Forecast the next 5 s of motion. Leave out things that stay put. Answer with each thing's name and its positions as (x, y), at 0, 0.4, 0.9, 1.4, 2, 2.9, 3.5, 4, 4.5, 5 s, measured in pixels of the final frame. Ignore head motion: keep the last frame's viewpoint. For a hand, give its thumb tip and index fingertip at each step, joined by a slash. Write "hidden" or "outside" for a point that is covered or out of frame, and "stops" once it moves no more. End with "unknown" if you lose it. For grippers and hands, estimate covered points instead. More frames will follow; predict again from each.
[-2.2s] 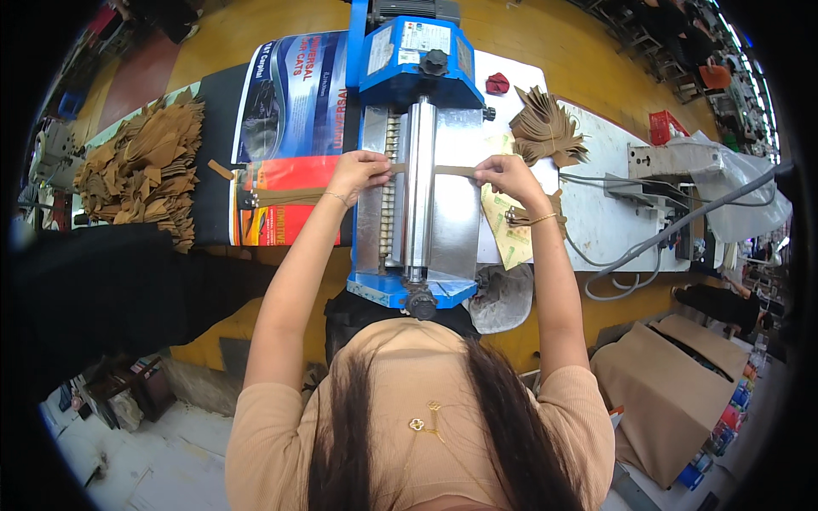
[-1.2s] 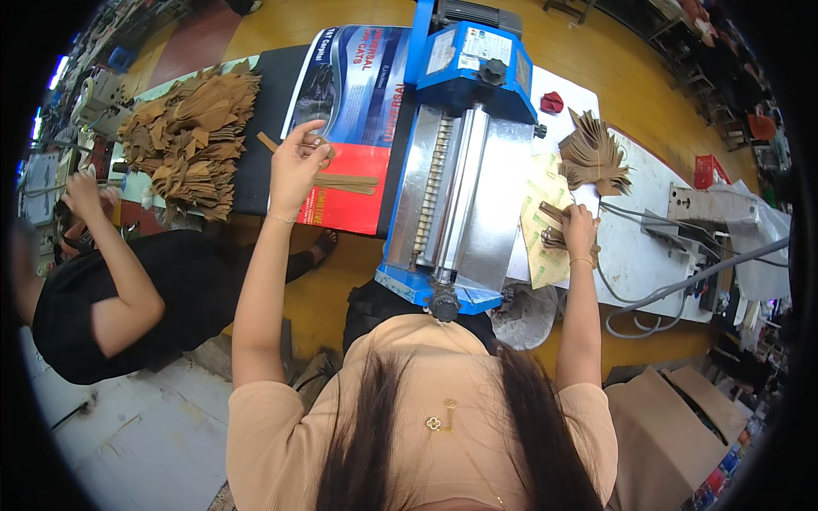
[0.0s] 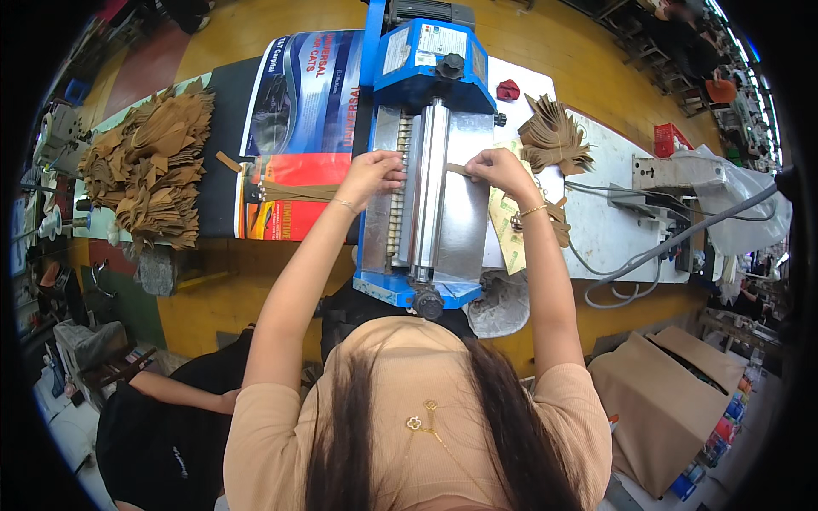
brown leather strap: (468, 171) (449, 168) (399, 164) (365, 168) (288, 174) hidden hidden hidden hidden hidden
brown leather strap: hidden hidden hidden hidden (539, 187) (462, 175) (446, 175) (371, 166) (282, 169) (304, 187)
left hand: (397, 158)/(401, 157) (402, 143)/(402, 155) (370, 154)/(368, 152) (331, 164)/(325, 156) (279, 167)/(275, 152) (376, 167)/(375, 155) (392, 149)/(397, 158) (345, 158)/(343, 155) (290, 169)/(288, 166) (270, 184)/(271, 180)
right hand: (468, 168)/(471, 170) (459, 168)/(461, 170) (514, 176)/(512, 176) (527, 199)/(528, 192) (546, 193)/(547, 190) (464, 170)/(463, 169) (467, 181)/(467, 176) (518, 171)/(517, 168) (526, 201)/(529, 197) (558, 186)/(558, 182)

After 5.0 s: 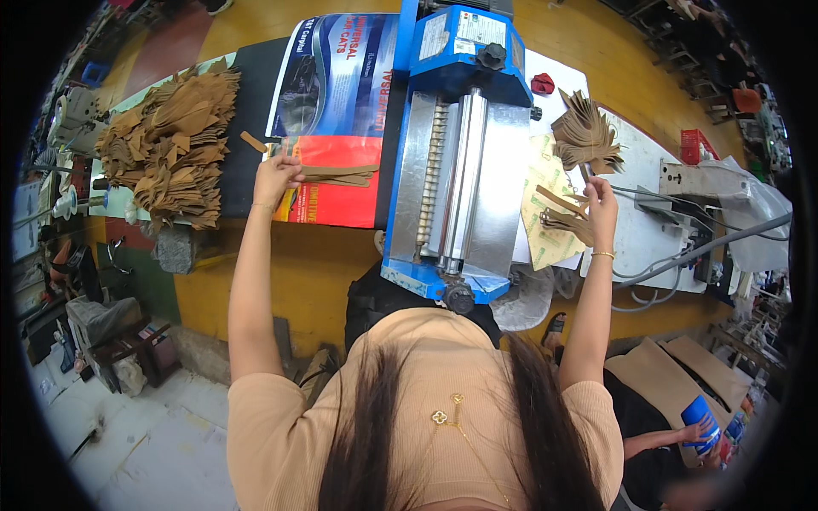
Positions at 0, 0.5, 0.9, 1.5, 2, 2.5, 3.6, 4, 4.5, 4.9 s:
brown leather strap: (587, 178) (507, 172) (487, 162) (433, 157) (377, 153) (299, 148) hidden hidden hidden hidden
brown leather strap: (560, 201) hidden hidden hidden (553, 197) (571, 179) (502, 166) (514, 176) (485, 168) (478, 166)
left hand: (297, 166)/(298, 161) (374, 152)/(376, 142) (425, 146)/(427, 152) (405, 147)/(404, 147) (336, 145)/(335, 141) (309, 148)/(309, 140) (393, 161)/(395, 154) (415, 160)/(417, 156) (416, 148)/(421, 160) (415, 142)/(419, 153)
right hand: (589, 185)/(589, 181) (512, 172)/(514, 171) (487, 162)/(489, 163) (514, 167)/(514, 166) (556, 198)/(558, 189) (571, 181)/(576, 183) (499, 169)/(502, 168) (512, 172)/(513, 175) (489, 169)/(490, 168) (499, 171)/(499, 170)

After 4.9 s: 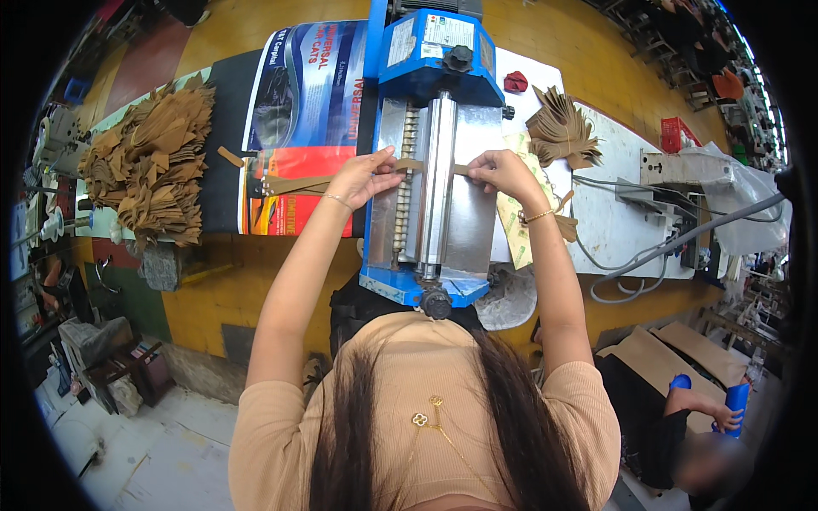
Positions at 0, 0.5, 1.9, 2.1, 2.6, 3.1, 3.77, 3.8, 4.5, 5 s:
brown leather strap: (452, 169) (374, 161) (304, 184) (309, 182) hidden hidden hidden hidden hidden hidden
brown leather strap: hidden hidden (552, 188) (506, 191) (465, 174) (452, 173) (391, 168) (391, 168) (340, 154) (333, 220)
left hand: (387, 149)/(392, 159) (360, 164)/(358, 171) (269, 192)/(259, 183) (285, 183)/(276, 170) (398, 164)/(401, 168) (400, 159)/(399, 165) (389, 184)/(392, 165) (388, 181)/(390, 163) (347, 172)/(347, 147) (305, 236)/(308, 223)
right hand: (473, 173)/(473, 172) (501, 165)/(497, 166) (554, 193)/(552, 188) (505, 189)/(505, 189) (462, 173)/(462, 175) (486, 176)/(486, 175) (535, 201)/(534, 199) (534, 201)/(533, 200) (451, 160)/(439, 138) (375, 207)/(373, 207)

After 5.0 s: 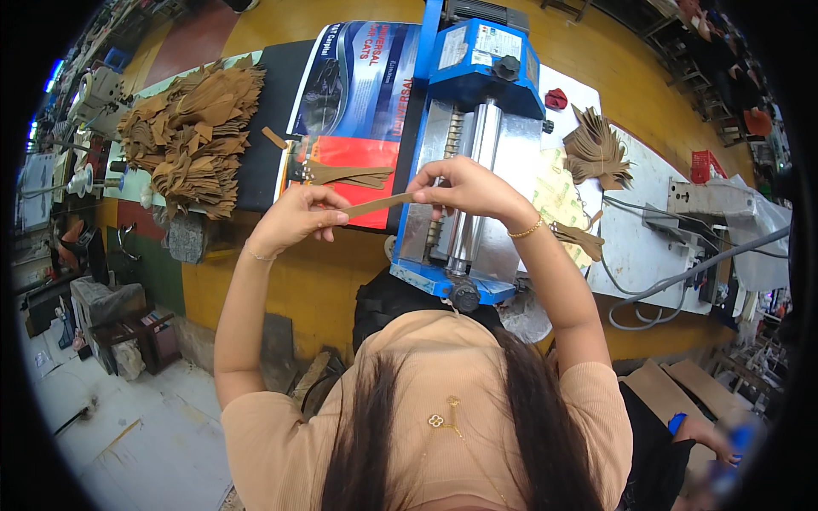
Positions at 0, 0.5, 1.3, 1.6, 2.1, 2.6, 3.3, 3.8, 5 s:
brown leather strap: (374, 204) (338, 171) hidden hidden hidden hidden hidden hidden hidden
brown leather strap: hidden hidden hidden hidden hidden hidden (576, 191) (529, 191) (442, 164)
left hand: (345, 216)/(349, 205) (308, 179)/(308, 173) (300, 169)/(299, 163) (305, 164)/(303, 151) (384, 174)/(380, 159) (412, 186)/(410, 171) (440, 183)/(440, 173) (431, 176)/(433, 175) (422, 161)/(425, 154)
right hand: (417, 197)/(414, 198) (482, 179)/(478, 173) (577, 233)/(577, 231) (568, 229)/(572, 231) (566, 230)/(567, 226) (566, 230)/(569, 227) (594, 184)/(589, 176) (524, 185)/(524, 189) (534, 184)/(531, 185)

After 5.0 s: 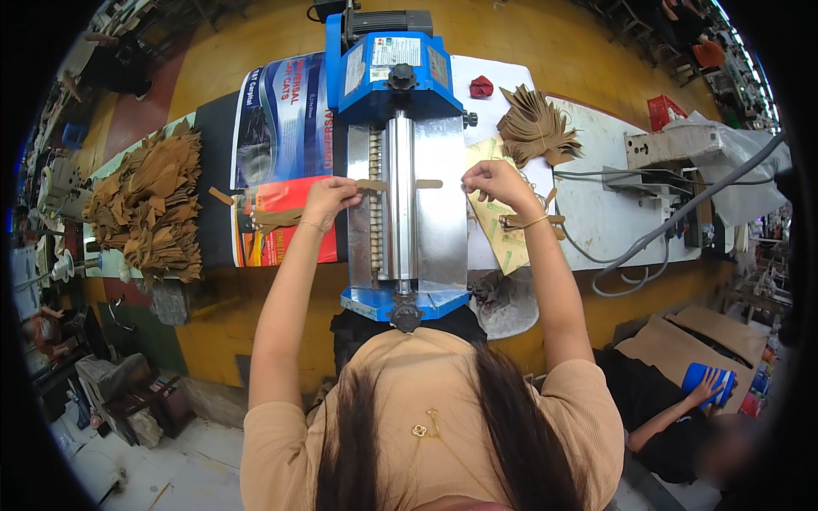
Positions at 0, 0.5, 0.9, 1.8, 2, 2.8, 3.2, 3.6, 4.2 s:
brown leather strap: (376, 185) (356, 185) (277, 196) (292, 214) (293, 212) hidden hidden hidden hidden
left hand: (355, 188)/(357, 180) (343, 195)/(337, 184) (295, 207)/(274, 205) (276, 216)/(278, 209) (265, 211)/(265, 210) (283, 235)/(280, 220) (294, 240)/(290, 224) (313, 221)/(311, 209) (344, 207)/(345, 197)
right hand: (469, 182)/(468, 183) (494, 188)/(491, 185) (467, 170)/(465, 164) (513, 217)/(512, 210) (532, 222)/(532, 217) (526, 228)/(527, 222) (516, 241)/(520, 237) stops

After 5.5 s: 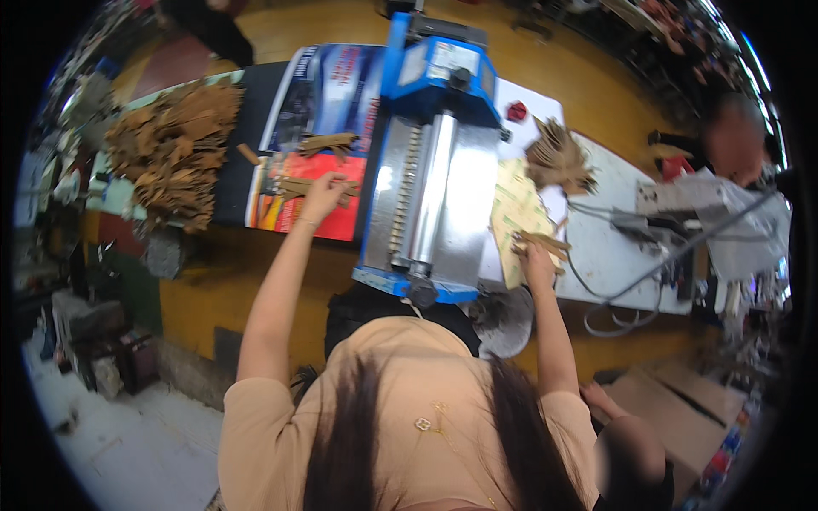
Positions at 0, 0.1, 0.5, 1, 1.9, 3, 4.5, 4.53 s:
brown leather strap: (534, 255) (535, 259) (528, 217) (461, 193) (386, 181) (317, 184) hidden hidden
brown leather strap: hidden hidden hidden hidden hidden (528, 227) (452, 200) (452, 200)
left hand: (346, 184)/(346, 178) (349, 183)/(349, 178) (381, 181)/(383, 176) (406, 186)/(408, 187) (360, 166)/(357, 165) (292, 183)/(292, 176) (404, 182)/(404, 190) (404, 183)/(404, 192)
right hand: (523, 257)/(527, 251) (527, 257)/(531, 250) (525, 217)/(521, 212) (455, 192)/(456, 193) (522, 220)/(523, 221) (534, 230)/(531, 228) (474, 200)/(475, 200) (476, 201)/(477, 201)

